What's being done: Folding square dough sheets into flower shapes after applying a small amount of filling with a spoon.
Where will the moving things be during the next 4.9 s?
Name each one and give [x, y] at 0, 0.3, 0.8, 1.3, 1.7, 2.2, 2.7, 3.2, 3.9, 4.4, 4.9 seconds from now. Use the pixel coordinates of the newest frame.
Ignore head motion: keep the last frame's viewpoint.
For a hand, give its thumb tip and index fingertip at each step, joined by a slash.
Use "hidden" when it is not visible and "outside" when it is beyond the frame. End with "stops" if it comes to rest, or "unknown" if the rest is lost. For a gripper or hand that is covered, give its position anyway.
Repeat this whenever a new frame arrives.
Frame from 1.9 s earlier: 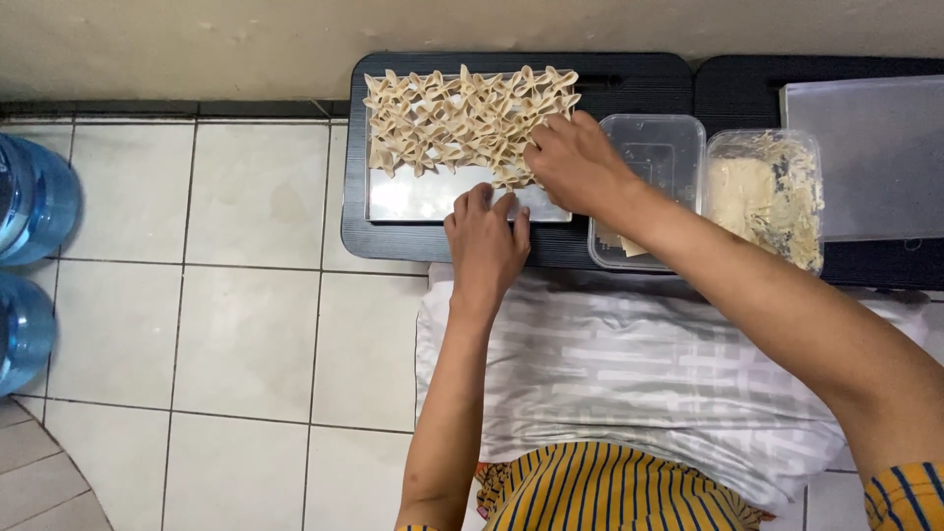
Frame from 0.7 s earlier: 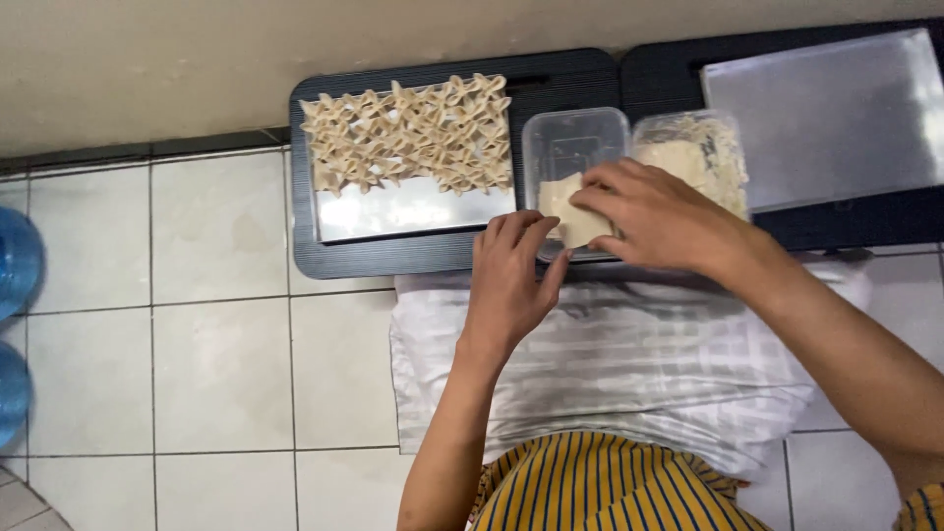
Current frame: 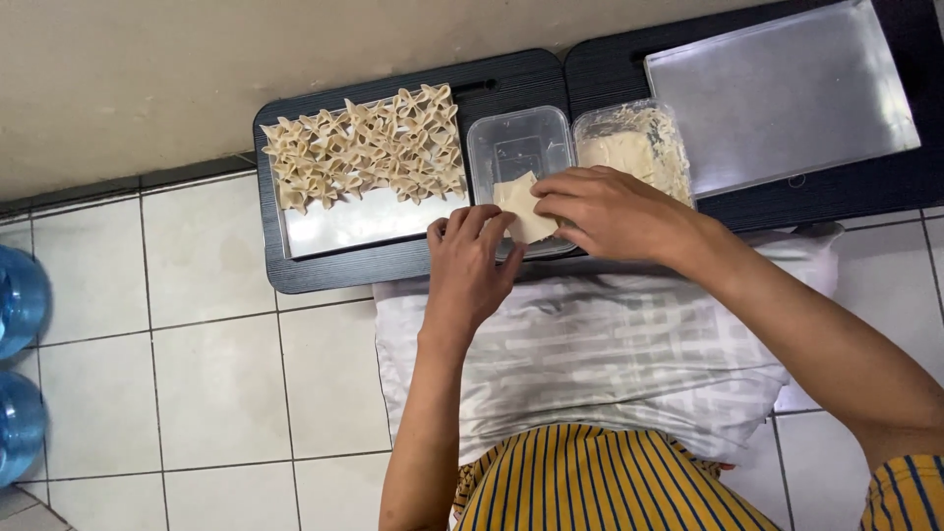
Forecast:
square dough sheet: [528, 211] [527, 208] [562, 226] [568, 207] [564, 208] [562, 209] [563, 207] [564, 207] [577, 206] [610, 208] [623, 215]
metal fork: hidden hidden hidden [696, 242] [707, 197] [709, 191] [708, 193] [725, 196] [785, 173] [809, 181] [760, 208]
left hand: [520, 247]/[514, 218] [529, 251]/[513, 215] [547, 218]/[583, 222] [570, 199]/[594, 208] [563, 198]/[585, 206] [561, 199]/[583, 207] [561, 199]/[583, 206] [560, 197]/[585, 204] [574, 199]/[591, 207] [597, 204]/[606, 233] [599, 213]/[610, 247]
right hand: [558, 233]/[542, 213] [552, 217]/[549, 209] [591, 249]/[586, 243] [725, 286]/[702, 243] [732, 192]/[720, 197] [750, 175]/[726, 183] [753, 180]/[733, 182] [781, 184]/[758, 185] [851, 166]/[826, 173] [862, 182]/[854, 176] [807, 210]/[795, 202]

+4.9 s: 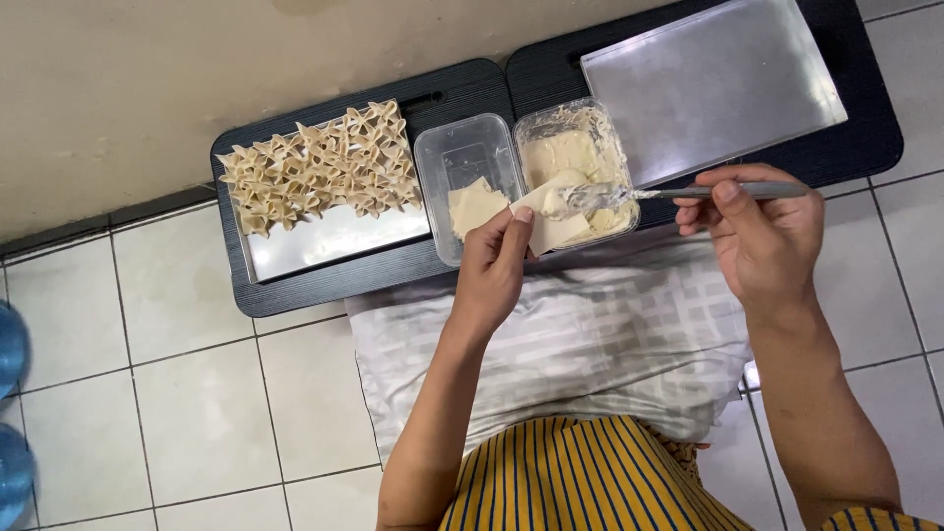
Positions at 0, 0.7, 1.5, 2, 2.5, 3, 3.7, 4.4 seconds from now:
square dough sheet: [552, 212] [514, 196] [528, 198] [532, 198] [535, 204] [525, 202] [513, 203] [527, 206]
metal fork: [676, 193] [658, 225] [679, 232] [671, 224] [670, 221] [667, 237] [671, 229] [664, 242]
left hand: [523, 215]/[541, 246] [497, 205]/[526, 225] [504, 217]/[526, 241] [511, 225]/[534, 214] [516, 222]/[538, 241] [506, 225]/[538, 214] [493, 226]/[529, 232] [509, 227]/[545, 224]
right hand: [717, 191]/[707, 184] [690, 248]/[677, 240] [704, 256]/[698, 241] [704, 248]/[701, 226] [739, 241]/[701, 234] [699, 258]/[685, 236] [700, 248]/[685, 237] [695, 277]/[678, 256]

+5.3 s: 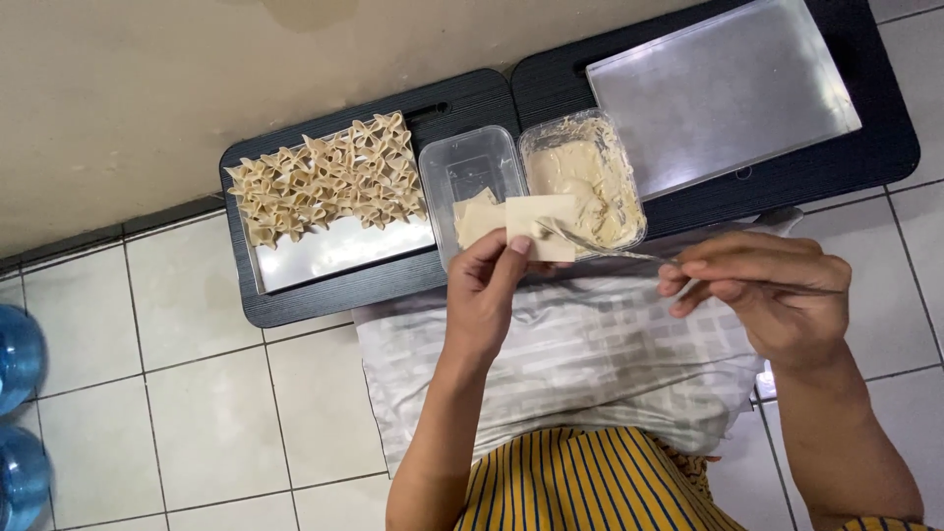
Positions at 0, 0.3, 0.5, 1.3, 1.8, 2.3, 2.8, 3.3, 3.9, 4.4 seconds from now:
metal fork: [671, 261] [699, 258] [704, 262] [691, 270] [683, 272] [699, 265] [688, 262] [681, 265] [693, 267] [700, 266]
left hand: [523, 241]/[542, 249] [523, 243]/[548, 237] [524, 244]/[549, 263] [515, 241]/[522, 276] [521, 242]/[539, 261] [506, 239]/[532, 250] [520, 248]/[529, 274] [505, 242]/[527, 263] [518, 238]/[540, 269] [514, 243]/[545, 238]
right hand: [710, 285]/[694, 271] [723, 277]/[710, 265] [723, 277]/[717, 270] [713, 296]/[696, 283] [707, 295]/[689, 269] [713, 290]/[704, 274] [705, 294]/[701, 269] [714, 299]/[693, 268] [728, 296]/[703, 264] [721, 288]/[707, 258]

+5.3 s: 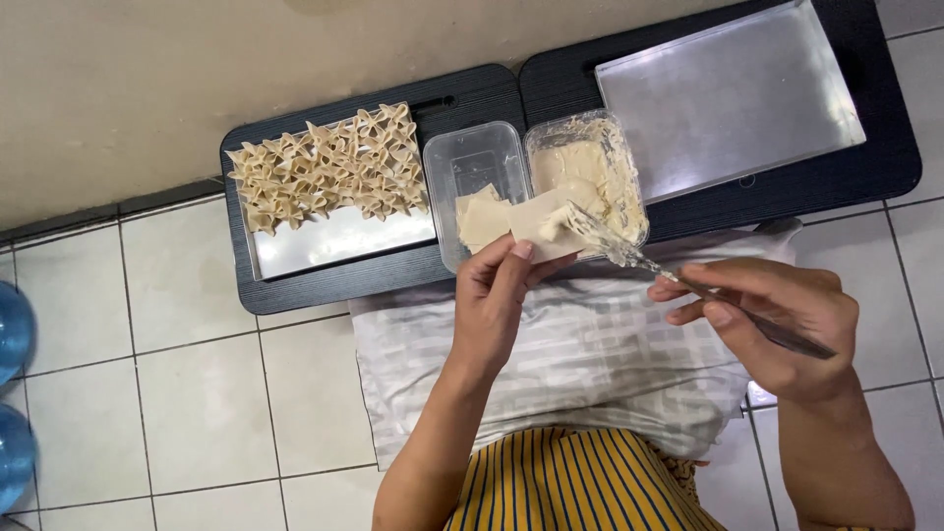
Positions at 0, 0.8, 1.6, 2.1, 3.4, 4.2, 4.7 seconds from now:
left hand: [525, 245]/[557, 241] [517, 246]/[544, 251] [530, 243]/[553, 261] [533, 253]/[564, 248] [518, 244]/[547, 251] [528, 249]/[560, 251] [537, 253]/[540, 290]
right hand: [708, 313]/[693, 275] [725, 304]/[721, 288] [741, 287]/[715, 265] [735, 321]/[717, 282] [722, 316]/[717, 295] [714, 321]/[707, 305] [719, 315]/[716, 288]

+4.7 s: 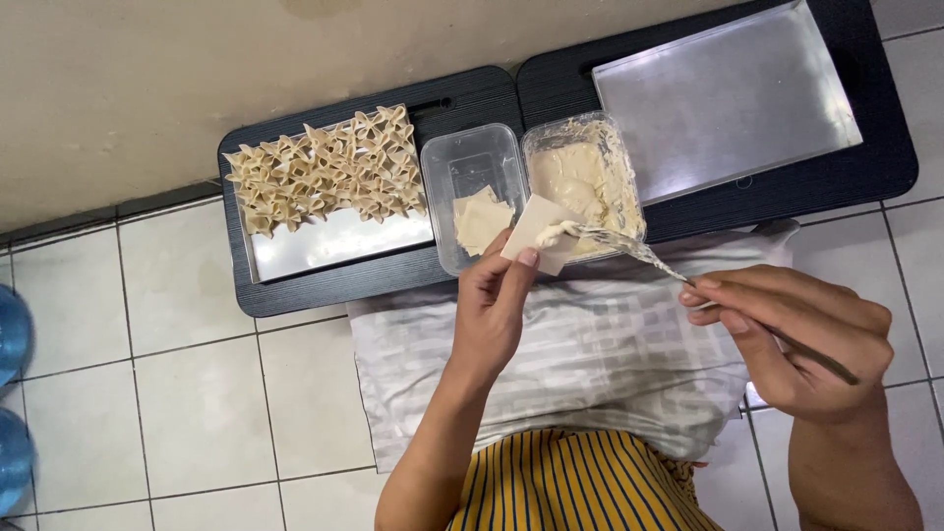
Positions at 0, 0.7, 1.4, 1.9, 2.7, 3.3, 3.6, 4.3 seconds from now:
square dough sheet: [541, 235] [547, 233] [534, 223] [521, 223] [522, 229] [545, 237] [587, 251] [607, 259]
metal fork: [698, 289] [689, 295] [703, 289] [720, 253] [657, 228] stops
left hand: [533, 255]/[536, 292] [524, 248]/[548, 243] [509, 230]/[518, 269] [496, 236]/[509, 256] [499, 235]/[516, 238] [515, 244]/[526, 229] [555, 252]/[571, 237] [561, 285]/[577, 249]
right hand: [715, 315]/[711, 289] [716, 332]/[700, 307] [733, 321]/[722, 306] [725, 294]/[736, 255] [662, 234]/[656, 227] [718, 218]/[727, 166] [621, 283]/[630, 232] [636, 282]/[635, 248]

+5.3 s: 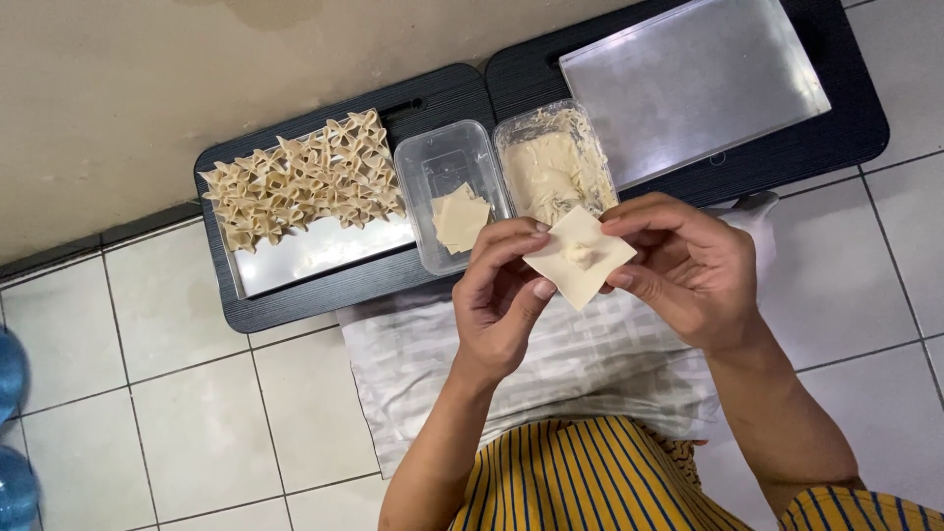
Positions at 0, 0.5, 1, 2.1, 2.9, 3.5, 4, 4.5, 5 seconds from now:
square dough sheet: [580, 257] [579, 254] [583, 259] [582, 276] [582, 285] [579, 292] [576, 296] stops
left hand: [551, 283]/[546, 240] [557, 281]/[546, 243] [560, 284]/[549, 254] [568, 293]/[546, 283] [564, 296]/[542, 288] [566, 296]/[528, 282] [562, 301]/[527, 283] [558, 301]/[524, 284] [557, 300]/[519, 280]
right hand: [614, 270]/[613, 232] [612, 262]/[609, 225] [615, 267]/[611, 236] [607, 283]/[607, 256] [608, 289]/[613, 264] [591, 303]/[609, 275] [593, 294]/[597, 279] [593, 291]/[591, 280] [591, 296]/[614, 267]

